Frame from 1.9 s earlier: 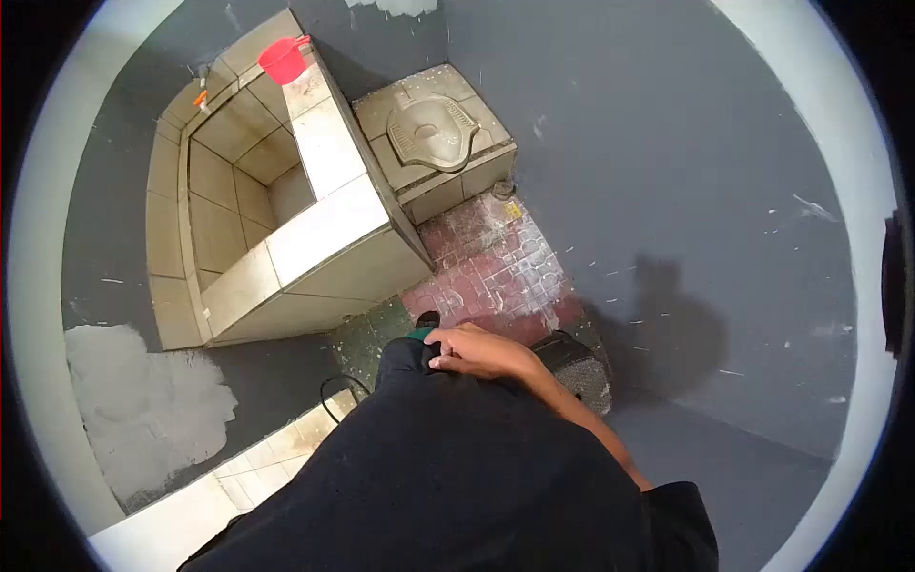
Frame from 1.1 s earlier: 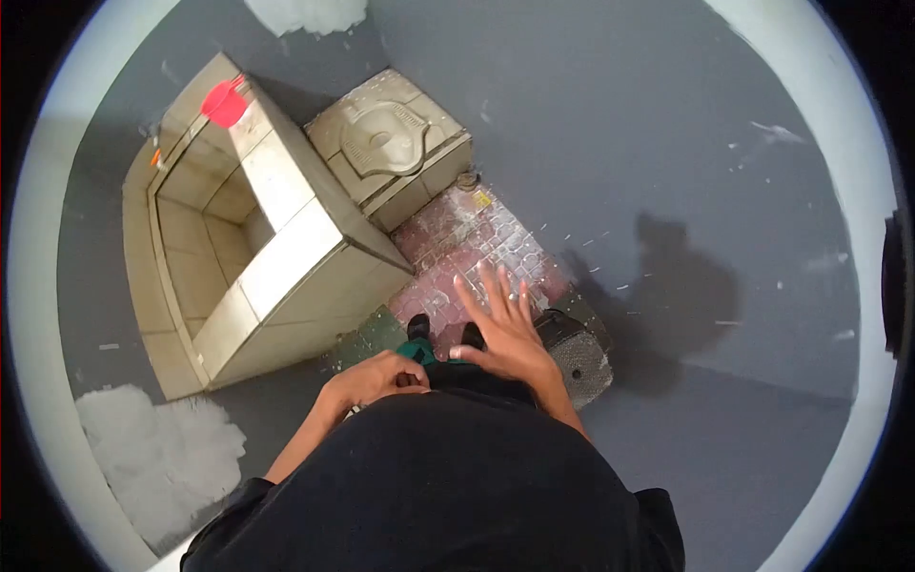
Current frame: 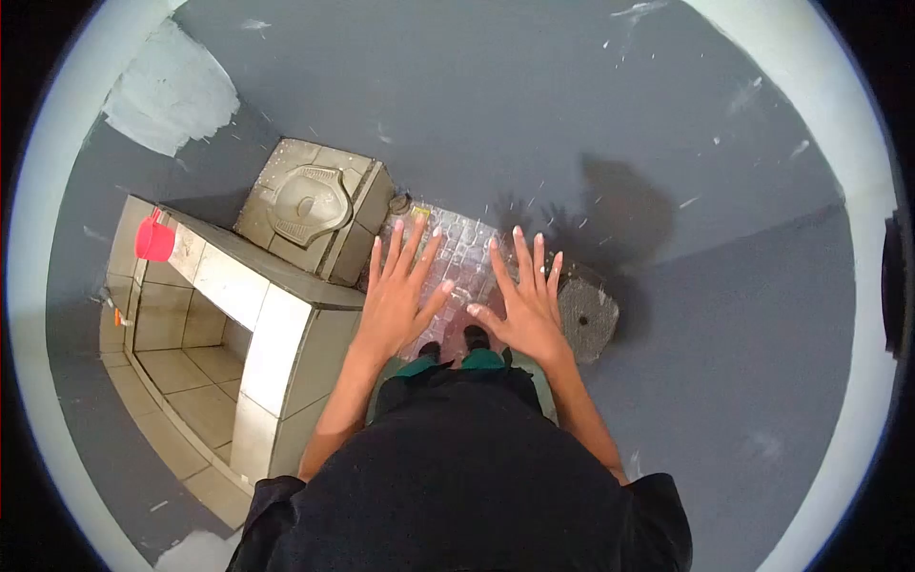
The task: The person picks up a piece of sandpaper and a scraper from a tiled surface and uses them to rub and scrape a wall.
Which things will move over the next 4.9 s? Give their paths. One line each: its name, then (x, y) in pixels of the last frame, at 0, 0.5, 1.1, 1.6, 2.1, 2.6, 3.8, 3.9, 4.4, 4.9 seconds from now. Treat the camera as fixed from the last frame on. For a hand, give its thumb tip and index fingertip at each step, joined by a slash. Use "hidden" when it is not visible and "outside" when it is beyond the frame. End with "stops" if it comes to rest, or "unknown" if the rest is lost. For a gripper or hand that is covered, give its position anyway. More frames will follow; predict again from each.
left hand: (448, 287)/(436, 237) (407, 325)/(404, 278) (411, 477)/(381, 451) (384, 558)/(349, 542) outside outside outside outside outside (180, 554)/(175, 551)
right hand: (471, 310)/(495, 245) (413, 329)/(420, 276) (432, 457)/(394, 444) (385, 552)/(353, 544) outside outside outside outside (198, 568)/(194, 564) (192, 559)/(189, 553)

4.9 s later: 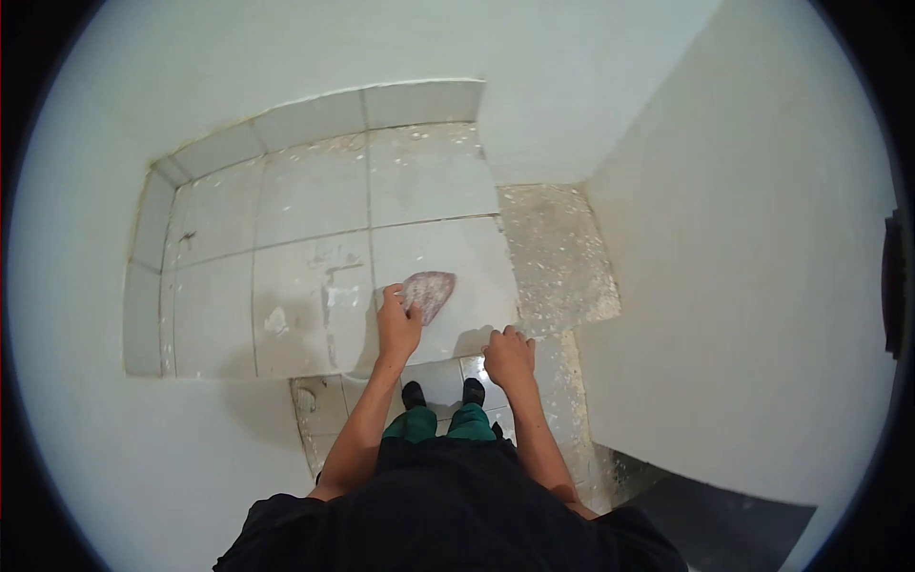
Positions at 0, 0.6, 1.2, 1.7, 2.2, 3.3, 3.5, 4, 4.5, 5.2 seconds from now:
folded reddish sandpaper: (426, 296) (612, 383) (813, 359) (799, 351) (808, 346) (822, 342) (800, 315) (836, 369) (806, 336) (791, 331)
left hand: (417, 304)/(400, 285) (615, 360)/(632, 363) (770, 381)/(776, 383) (823, 343)/(829, 347) unknown
right hand: (486, 350)/(492, 335) (617, 383)/(617, 369) (803, 369)/(824, 358) (792, 349)/(807, 341) (800, 334)/(818, 330) (816, 336)/(832, 329) (798, 321)/(812, 308) (826, 352)/(843, 346) (808, 345)/(822, 332) (790, 336)/(804, 325)

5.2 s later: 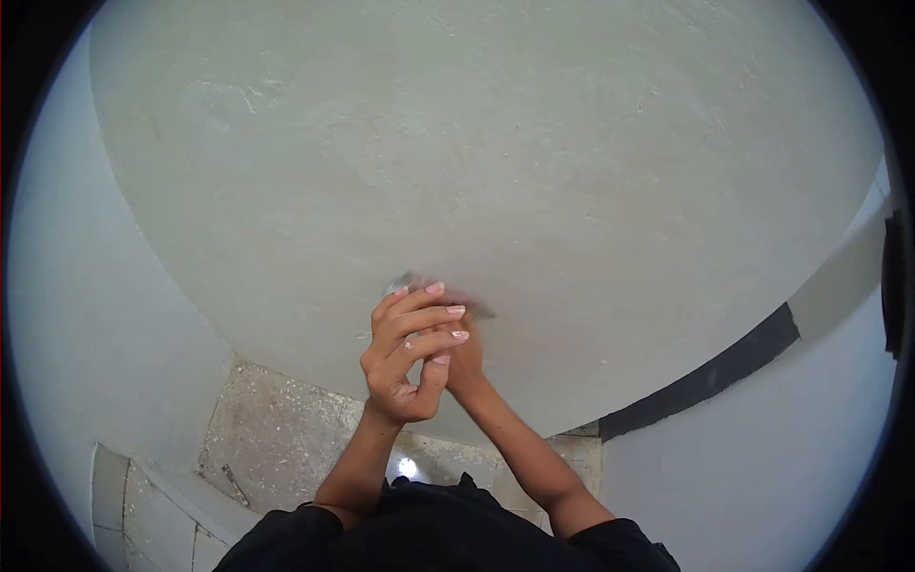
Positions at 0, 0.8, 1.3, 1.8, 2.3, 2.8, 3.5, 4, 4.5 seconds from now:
folded reddish sandpaper: (439, 296) (552, 276) (492, 315) (507, 330) (548, 338) (619, 340) (582, 353) (583, 360) (612, 362)
left hand: (433, 352)/(455, 342) (439, 334)/(458, 323) (452, 340)/(470, 332) (471, 352)/(489, 347) (519, 355)/(537, 349) (567, 388)/(584, 381) (606, 411)/(621, 404) (621, 416)/(635, 410) (628, 418)/(640, 413)
right hand: (434, 319)/(432, 286) (531, 295)/(546, 261) (482, 325)/(491, 296) (496, 341)/(499, 314) (536, 353)/(545, 327) (591, 352)/(610, 326) (579, 362)/(592, 337) (574, 379)/(581, 355) (597, 375)/(610, 352)

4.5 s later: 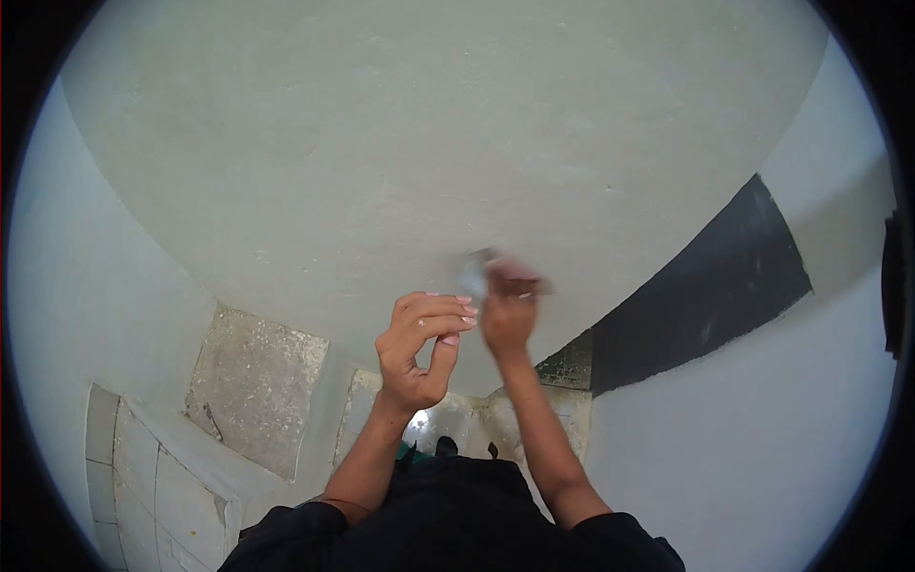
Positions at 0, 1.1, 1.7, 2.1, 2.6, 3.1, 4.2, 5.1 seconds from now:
folded reddish sandpaper: (505, 276) (593, 275) (507, 316) (556, 310) (566, 317) (576, 302) (625, 241) (610, 199)
left hand: (447, 328)/(463, 323) (486, 337)/(505, 334) (497, 336)/(514, 334) (513, 338)/(529, 336) (538, 342)/(553, 341) (535, 338)/(551, 337) (515, 331)/(533, 330) (466, 320)/(487, 318)
right hand: (491, 293)/(496, 261) (537, 291)/(573, 267) (487, 324)/(506, 299) (528, 313)/(562, 293) (533, 320)/(566, 299) (544, 305)/(580, 284) (576, 260)/(606, 222) (564, 229)/(594, 182)

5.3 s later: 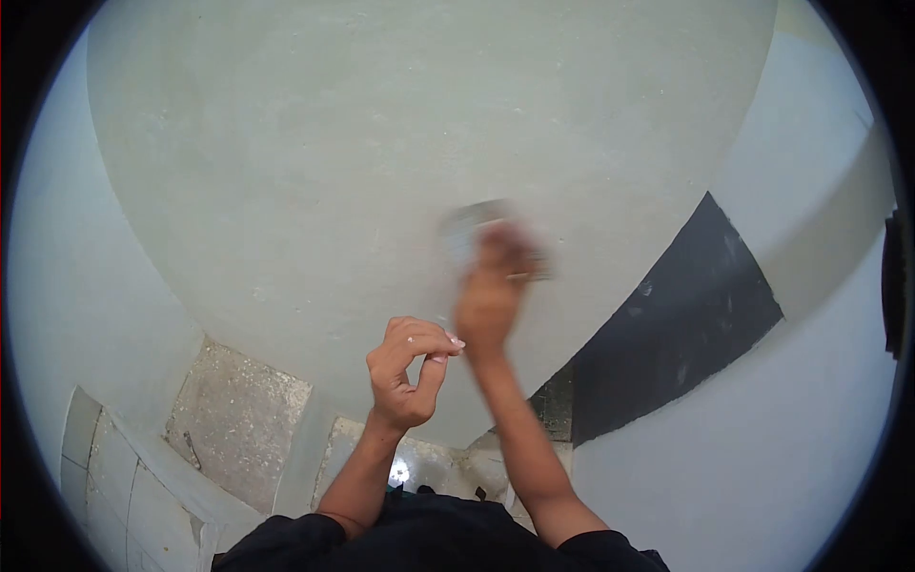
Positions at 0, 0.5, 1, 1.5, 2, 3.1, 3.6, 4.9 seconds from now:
folded reddish sandpaper: (493, 243) (450, 240) (402, 237) (366, 226) (325, 221) (336, 296) (358, 318) (380, 338)
left hand: (436, 351)/(451, 351) (407, 349)/(422, 346) (378, 341)/(391, 338) (313, 299)/(323, 295) (269, 278)/(275, 272) (253, 279)/(260, 276) (274, 289)/(281, 287) (331, 340)/(339, 341)
right hand: (476, 274)/(498, 232) (441, 272)/(446, 230) (404, 269)/(399, 225) (369, 254)/(362, 213) (329, 249)/(322, 209) (332, 315)/(328, 288) (349, 331)/(362, 306) (372, 341)/(399, 333)

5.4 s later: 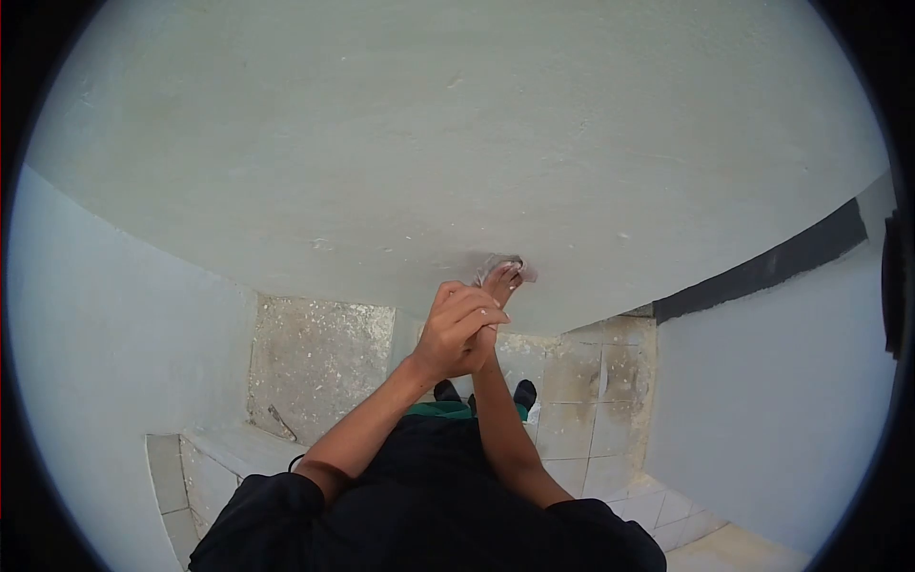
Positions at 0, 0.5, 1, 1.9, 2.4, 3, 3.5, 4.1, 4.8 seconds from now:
folded reddish sandpaper: (508, 270) (511, 268) (516, 266) (582, 212) (594, 202) (568, 253) (553, 276) (691, 266) (672, 284)
left hand: (488, 319)/(502, 321) (498, 314)/(523, 292) (513, 314)/(525, 281) (588, 293)/(594, 246) (616, 295)/(616, 248) (577, 314)/(580, 277) (582, 335)/(594, 304) (597, 339)/(615, 308) (642, 335)/(659, 303)

